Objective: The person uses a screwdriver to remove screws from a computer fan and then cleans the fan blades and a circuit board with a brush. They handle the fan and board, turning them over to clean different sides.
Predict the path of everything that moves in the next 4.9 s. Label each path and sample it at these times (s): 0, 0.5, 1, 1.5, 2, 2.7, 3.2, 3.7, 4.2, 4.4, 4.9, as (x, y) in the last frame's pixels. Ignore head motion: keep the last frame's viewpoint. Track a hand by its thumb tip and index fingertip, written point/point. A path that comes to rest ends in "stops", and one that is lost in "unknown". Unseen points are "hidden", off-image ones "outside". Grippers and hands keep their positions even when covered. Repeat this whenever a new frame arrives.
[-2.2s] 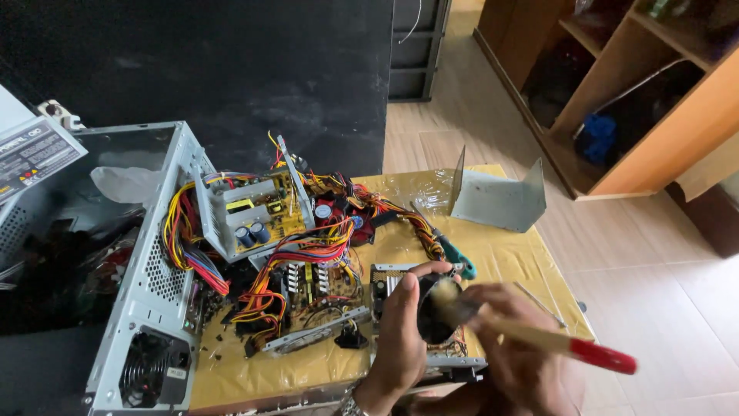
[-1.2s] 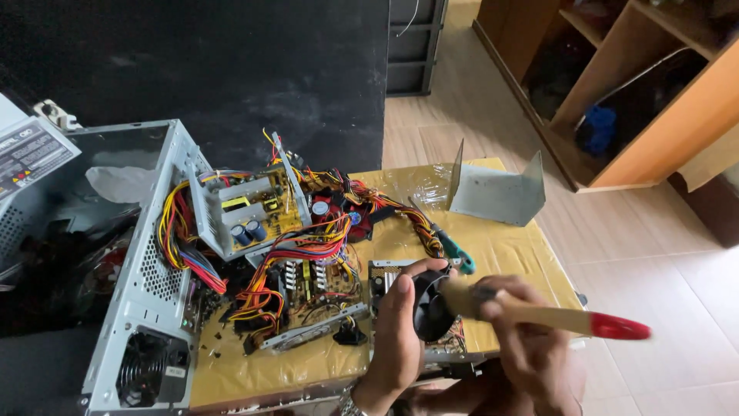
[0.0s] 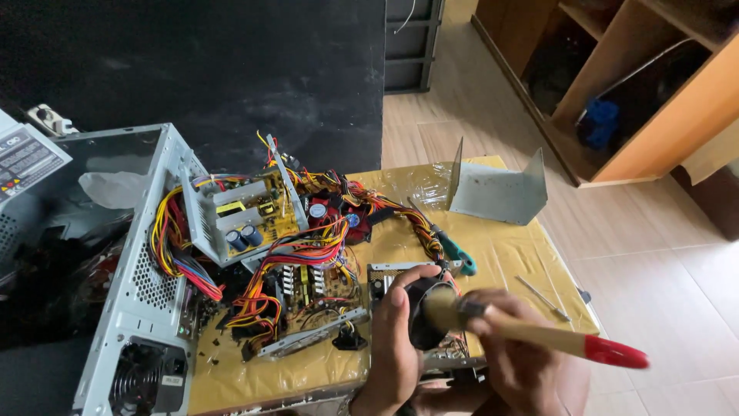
small black cooling fan: (430, 312) (435, 311) (429, 309) (435, 308) (474, 339) (454, 334) (462, 315) (457, 303) (470, 306) stops
wooden paintbrush with red tip: (533, 334) (548, 329) (527, 345) (521, 358) (616, 302) (601, 342) (628, 333) (599, 313) (593, 389) (588, 390) (547, 390)
left hand: (398, 293)/(438, 275) (404, 294)/(439, 274) (400, 293)/(439, 272) (406, 295)/(440, 270) (492, 346)/(487, 296) (478, 336)/(482, 305) (459, 300)/(456, 285) (449, 285)/(447, 273) (432, 284)/(459, 267) (436, 287)/(450, 268) (430, 310)/(467, 285)
right hand: (472, 334)/(467, 327) (482, 320)/(474, 303) (473, 328)/(464, 313) (469, 347)/(464, 325) (542, 304)/(538, 293) (531, 337)/(530, 321) (549, 321)/(534, 313) (535, 315)/(522, 305) (517, 369)/(508, 344) (521, 367)/(519, 348) (491, 363)/(489, 345)

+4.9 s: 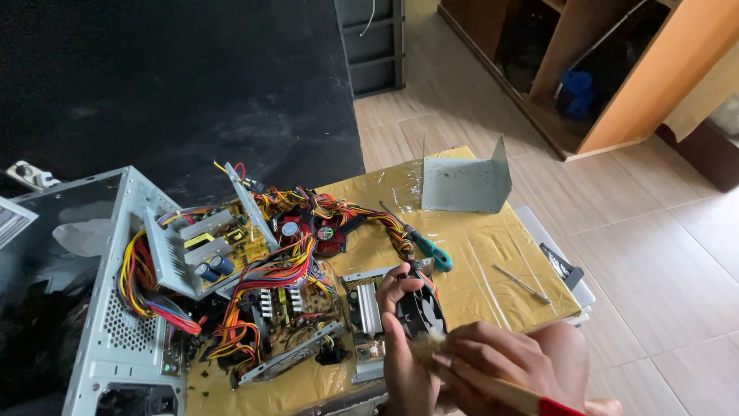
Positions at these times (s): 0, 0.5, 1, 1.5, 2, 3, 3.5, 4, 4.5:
small black cooling fan: (420, 309) (421, 311) (425, 310) (414, 314) (430, 326) (429, 334) (428, 337) (437, 332) (442, 328)
wooden paintbrush with red tip: (502, 387) (507, 388) (522, 396) (533, 361) (537, 377) (541, 336) (526, 347) (558, 336) (551, 337)
left hand: (382, 323)/(421, 291) (408, 318)/(427, 294) (374, 292)/(414, 272) (358, 296)/(403, 276) (379, 308)/(426, 286) (379, 317)/(426, 295) (381, 317)/(429, 288) (419, 345)/(420, 278) (430, 362)/(425, 282)
right hand: (447, 368)/(446, 349) (444, 370)/(444, 347) (476, 385)/(462, 356) (482, 353)/(470, 331) (480, 353)/(464, 340) (467, 350)/(459, 336) (468, 339)/(459, 329) (494, 334)/(485, 312) (481, 347)/(470, 325)

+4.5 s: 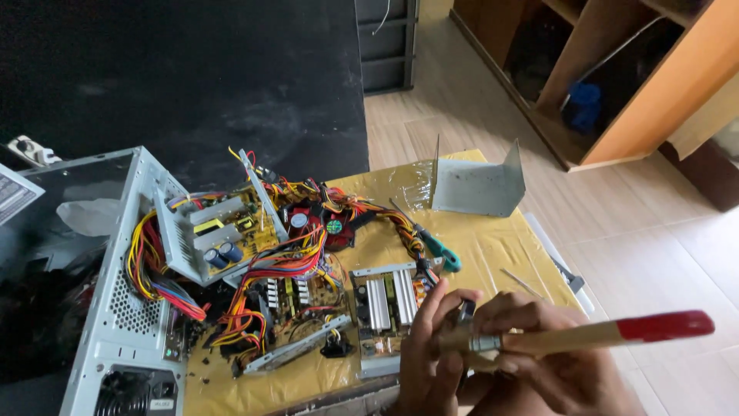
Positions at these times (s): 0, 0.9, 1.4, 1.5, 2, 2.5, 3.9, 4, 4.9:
small black cooling fan: (460, 324) (468, 327) (442, 327) (442, 333) (441, 336) (437, 335) (464, 308) (463, 309) (449, 306)
wooden paintbrush with red tip: (574, 337) (583, 343) (549, 384) (563, 345) (563, 358) (545, 371) (525, 302) (520, 302) (555, 341)
left hand: (450, 356)/(441, 276) (456, 362)/(449, 282) (402, 320)/(430, 276) (399, 317)/(427, 277) (398, 316)/(426, 278) (396, 317)/(429, 280) (465, 307)/(463, 282) (454, 298)/(459, 288) (422, 288)/(436, 284)
right hand: (500, 344)/(489, 322) (512, 349)/(501, 336) (490, 375)/(475, 367) (496, 355)/(484, 338) (493, 350)/(489, 330) (493, 354)/(473, 333) (496, 300)/(480, 289) (487, 302)/(473, 287) (482, 336)/(488, 313)

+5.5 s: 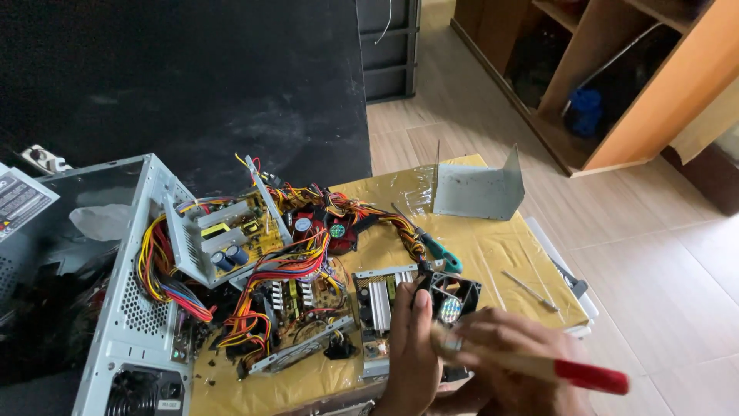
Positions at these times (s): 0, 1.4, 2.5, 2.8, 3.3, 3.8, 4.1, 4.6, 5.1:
small black cooling fan: (449, 306) (455, 312) (449, 310) (446, 311) (448, 307) (452, 316) (462, 310) (509, 278) (474, 279)
wooden paintbrush with red tip: (525, 363) (557, 337) (522, 377) (548, 341) (535, 353) (517, 300) (505, 292) stops
left hand: (425, 298)/(410, 283) (420, 324)/(413, 293) (413, 298)/(438, 282) (410, 304)/(421, 280) (405, 301)/(414, 282) (421, 303)/(437, 294) (447, 313)/(457, 287) (465, 338)/(464, 311) (403, 376)/(395, 355)
right hand: (466, 351)/(467, 326) (498, 328)/(493, 308) (452, 377)/(449, 349) (463, 344)/(474, 330) (463, 368)/(470, 340) (529, 297)/(501, 268) (510, 315)/(514, 267) (471, 305)/(493, 277) (460, 307)/(483, 262)

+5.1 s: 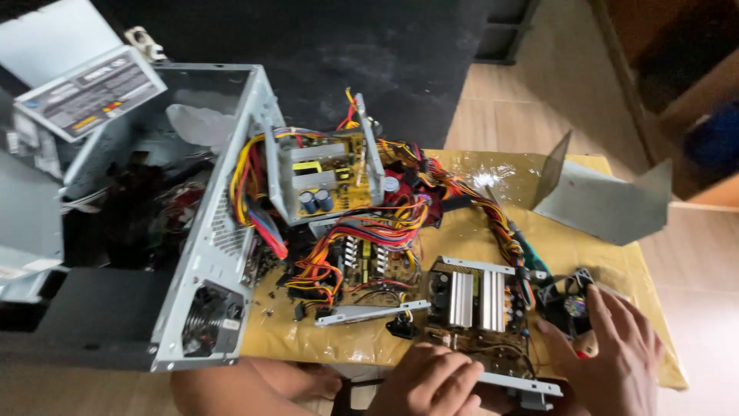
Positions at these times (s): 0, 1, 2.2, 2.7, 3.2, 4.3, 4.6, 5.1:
green-backed circuit board with silver heatsinks: (476, 304) (476, 304) (457, 310) (482, 333) (487, 335) (548, 390) (557, 361) (539, 352)
grey metal power supply housing with fan grille: (479, 347) (479, 347) (447, 351) (479, 374) (491, 381) outside (579, 392) (560, 386)
open power supply with brown board and colourful wires: (368, 272) (368, 272) (357, 268) (368, 267) (369, 269) (387, 290) (407, 283) (400, 279)
left hand: (479, 389)/(476, 365) (391, 338)/(382, 327) (385, 340)/(372, 322) (384, 304)/(382, 298) (384, 303)/(383, 286) (388, 343)/(383, 338) (395, 331)/(391, 322) outside/(536, 304)
right hand: (544, 329)/(591, 289) (524, 397)/(530, 369) (446, 327)/(477, 283) (479, 351)/(492, 303) (475, 355)/(495, 303) (552, 390)/(513, 329) (567, 353)/(526, 303) (546, 340)/(506, 297)

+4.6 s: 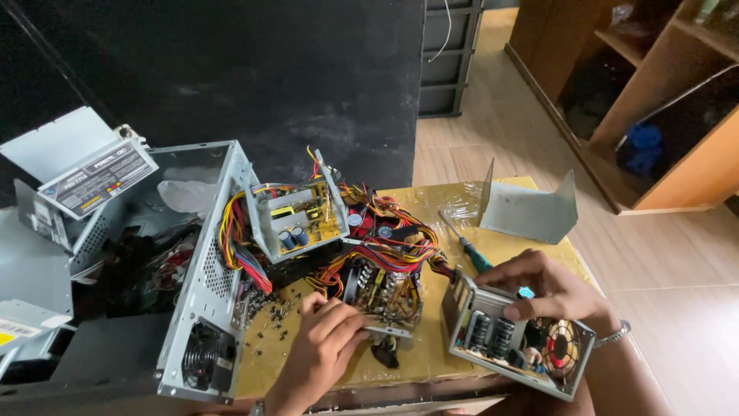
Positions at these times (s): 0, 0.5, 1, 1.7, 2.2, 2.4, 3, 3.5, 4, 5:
green-backed circuit board with silver heatsinks: (502, 327) (485, 322) (493, 335) (486, 326) (489, 329) (482, 331) (492, 302) (496, 307) (499, 299) (492, 302)
grey metal power supply housing with fan grille: (517, 342) (502, 339) (507, 349) (501, 352) (487, 366) (486, 369) (485, 355) (482, 358) (492, 342) (492, 342)
left hand: (373, 331)/(368, 324) (493, 386)/(465, 273) (489, 365)/(457, 284) (464, 344)/(447, 300) (462, 363)/(436, 310) (447, 350)/(434, 312) (472, 402)/(440, 316) (463, 369)/(448, 337) (483, 308)/(483, 303) (474, 310)/(480, 332)
right hand: (505, 316)/(473, 287) (486, 307)/(457, 285) (491, 320)/(464, 291) (485, 311)/(460, 287) (494, 314)/(464, 291) (481, 315)/(459, 293) (505, 252)/(486, 258) (506, 282)/(492, 256) (509, 253)/(510, 262) (581, 358)/(573, 337)

